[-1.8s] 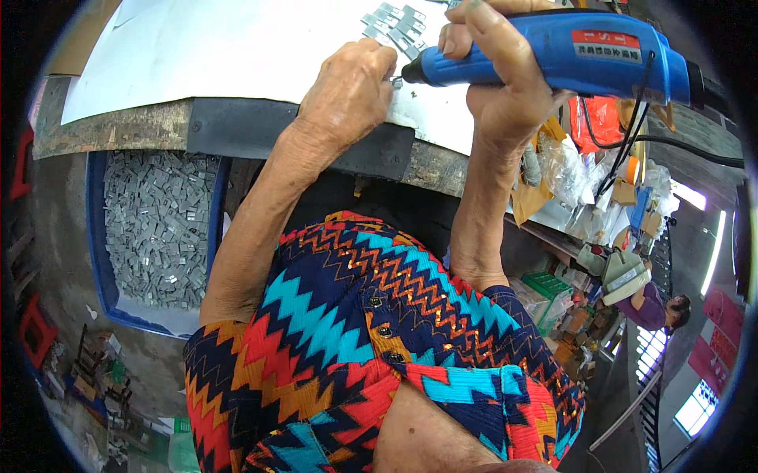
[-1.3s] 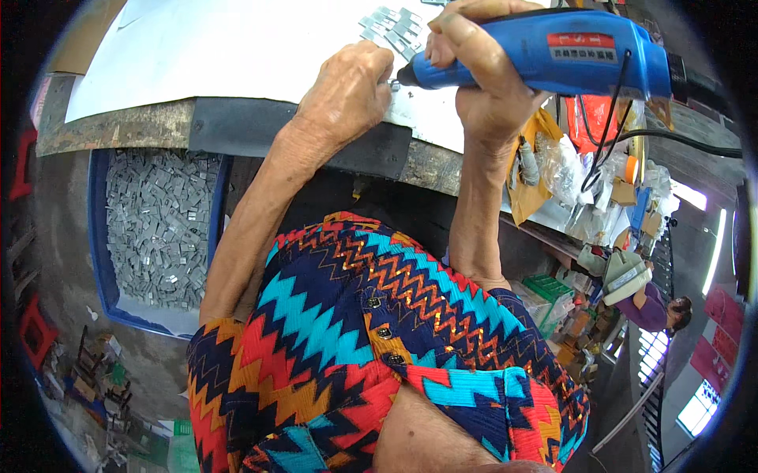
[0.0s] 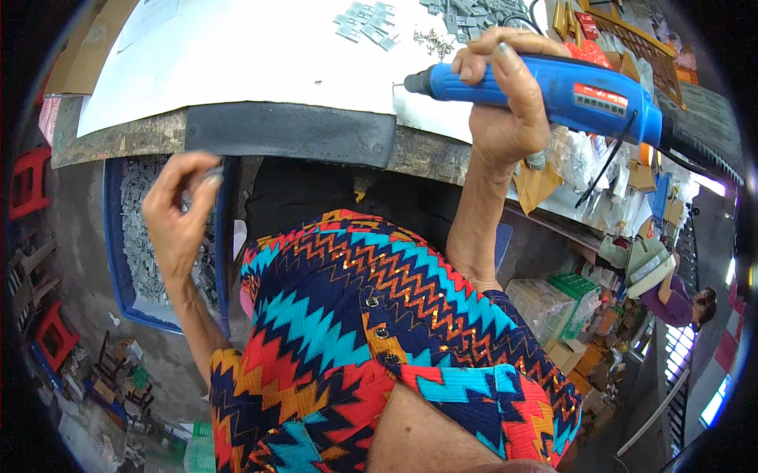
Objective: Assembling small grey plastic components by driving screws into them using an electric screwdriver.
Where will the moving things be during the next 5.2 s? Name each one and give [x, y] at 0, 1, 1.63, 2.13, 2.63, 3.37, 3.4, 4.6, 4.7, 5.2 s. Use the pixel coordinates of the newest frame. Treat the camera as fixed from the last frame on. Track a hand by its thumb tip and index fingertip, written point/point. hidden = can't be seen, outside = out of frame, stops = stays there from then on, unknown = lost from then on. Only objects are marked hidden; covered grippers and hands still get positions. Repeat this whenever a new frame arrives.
blue electric screwdriver: [561, 92] [562, 108] [560, 108] [560, 108] [561, 109] [557, 108] [557, 108] [570, 120] [570, 119] [566, 89]
small grey plastic component: [348, 33] [348, 33] [348, 33] [348, 33] [348, 33] [348, 33] [348, 33] [349, 44] [348, 50] [357, 70]
left hand: [210, 179]/[208, 164] [395, 86]/[389, 68] [393, 87]/[388, 72] [393, 88]/[386, 77] [392, 87]/[383, 78] [391, 88]/[385, 79] [391, 87]/[385, 79] [342, 44]/[352, 36] [339, 49]/[348, 41] [346, 67]/[346, 58]
right hand: [511, 64]/[511, 39] [584, 90]/[581, 65] [584, 91]/[578, 64] [587, 95]/[576, 62] [583, 93]/[575, 64] [574, 88]/[570, 64] [573, 87]/[569, 63] [575, 103]/[581, 77] [575, 100]/[580, 75] [567, 64]/[557, 29]

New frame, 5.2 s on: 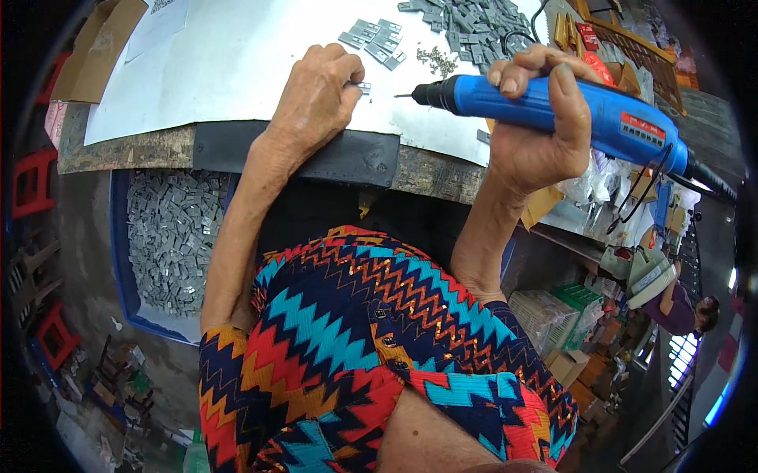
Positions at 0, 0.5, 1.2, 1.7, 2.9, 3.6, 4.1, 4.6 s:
blue electric screwdriver: [566, 112] [519, 37] [494, 25] [483, 19] [511, 94] [550, 116] [537, 115] [544, 125]
small grey plastic component: [362, 89] [366, 92] [367, 91] [367, 90] [358, 88] [352, 83] [211, 146] hidden
left hand: [352, 86]/[352, 76] [357, 90]/[355, 82] [358, 89]/[356, 81] [357, 88]/[355, 82] [361, 88]/[356, 78] [353, 86]/[350, 73] [209, 153]/[205, 149] [180, 186]/[176, 173]
right hand: [568, 88]/[559, 51] [468, 10]/outside outside outside [410, 73]/[445, 31] [505, 88]/[512, 55] [485, 89]/[487, 56] [520, 102]/[519, 64]

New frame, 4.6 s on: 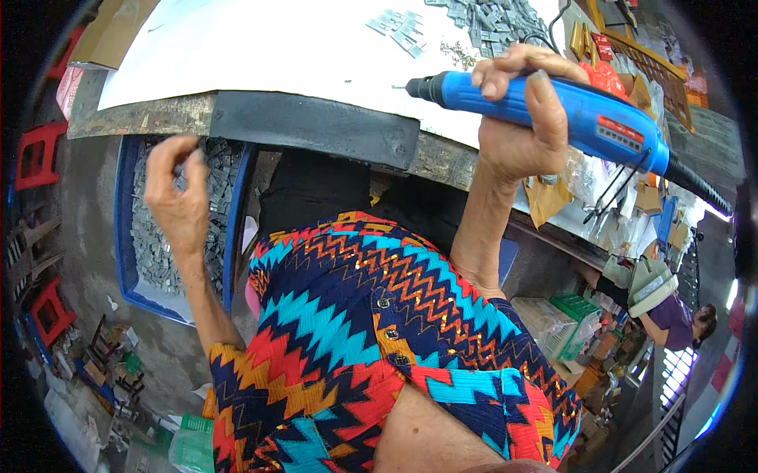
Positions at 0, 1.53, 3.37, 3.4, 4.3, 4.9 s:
blue electric screwdriver: [563, 112] [575, 136] [598, 161] [597, 161] [589, 133] [564, 87]
small grey plastic component: [413, 50] [413, 50] hidden hidden [415, 81] [407, 80]
right hand: [541, 89]/[540, 55] [596, 124]/[600, 92] [604, 144]/[611, 120] [605, 144]/[611, 120] [593, 112]/[586, 79] [549, 56]/[541, 26]

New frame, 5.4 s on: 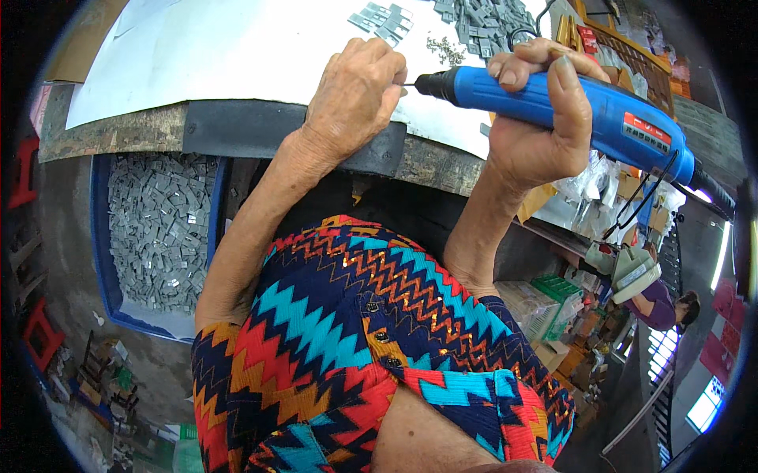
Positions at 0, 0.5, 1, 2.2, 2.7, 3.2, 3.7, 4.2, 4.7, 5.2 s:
blue electric screwdriver: [571, 108] [569, 110] [572, 113] [572, 116] [574, 113] [565, 90] [554, 82] [553, 83] [545, 57] [545, 61]
right hand: [569, 83]/[563, 50] [560, 81]/[556, 49] [562, 82]/[558, 51] [571, 90]/[562, 60] [573, 84]/[563, 55] [542, 56]/[538, 31] [526, 46]/[525, 24] [513, 47]/[511, 23] [469, 19]/[482, 8] [450, 28]/[474, 17]

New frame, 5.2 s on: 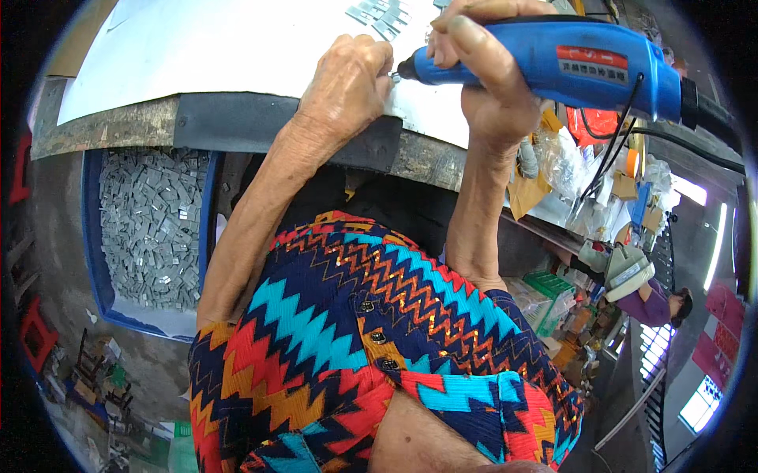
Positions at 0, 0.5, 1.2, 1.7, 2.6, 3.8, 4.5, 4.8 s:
blue electric screwdriver: [545, 59] [593, 148] [590, 151] [587, 118] [584, 128] [590, 141] stops
small grey plastic component: [393, 78] [381, 75] [333, 88] hidden hidden hidden hidden hidden
left hand: [383, 78]/[380, 63] [382, 80]/[377, 70] [351, 87]/[341, 80] [157, 228]/[151, 220] [388, 97]/[388, 71] [430, 79]/[426, 66] [427, 75]/[422, 66] [424, 76]/[421, 67]
right hand: [448, 23]/[473, 12] [557, 133]/[576, 87] [568, 118]/[576, 105] [564, 79]/[561, 61] [585, 100]/[589, 81] [599, 122]/[596, 98] [597, 123]/[597, 100] [593, 117]/[592, 97]

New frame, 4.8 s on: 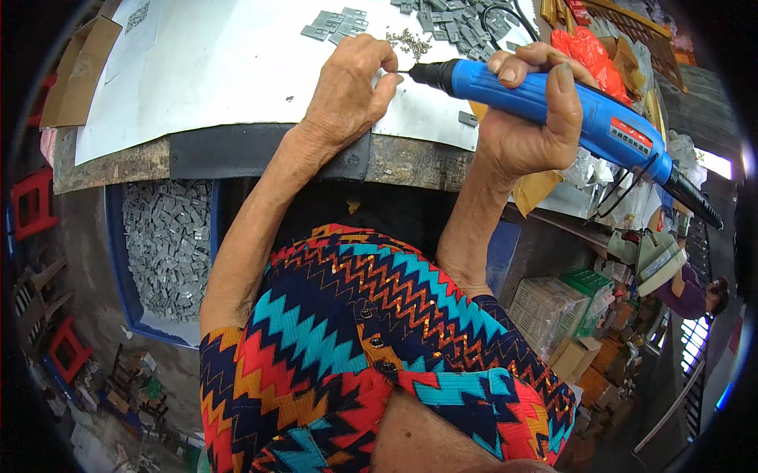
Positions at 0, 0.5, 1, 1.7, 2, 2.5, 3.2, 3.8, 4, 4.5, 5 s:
blue electric screwdriver: [565, 108] [565, 110] [565, 111] [567, 116] [573, 123] [567, 122] [562, 118] [562, 119] [555, 106] [516, 56] [487, 34]
small grey plastic component: [314, 33] [314, 33] [314, 33] [314, 33] [314, 33] [347, 44] [349, 53] [357, 70] [355, 73] [349, 88] [348, 89]
left hand: [394, 76]/[388, 68] [392, 79]/[387, 71] [393, 78]/[388, 70] [395, 85]/[392, 77] [368, 68]/[375, 56] [336, 46]/[351, 34] [341, 53]/[352, 39] [346, 72]/[351, 61] [342, 78]/[343, 69] [337, 91]/[340, 82] [345, 91]/[342, 82]
right hand: [564, 76]/[558, 54] [563, 78]/[560, 57] [566, 80]/[557, 58] [562, 87]/[565, 66] [576, 100]/[580, 77] [562, 91]/[567, 73] [550, 86]/[555, 65] [557, 90]/[552, 60] [545, 75]/[540, 42] [482, 26]/outside [441, 11]/outside

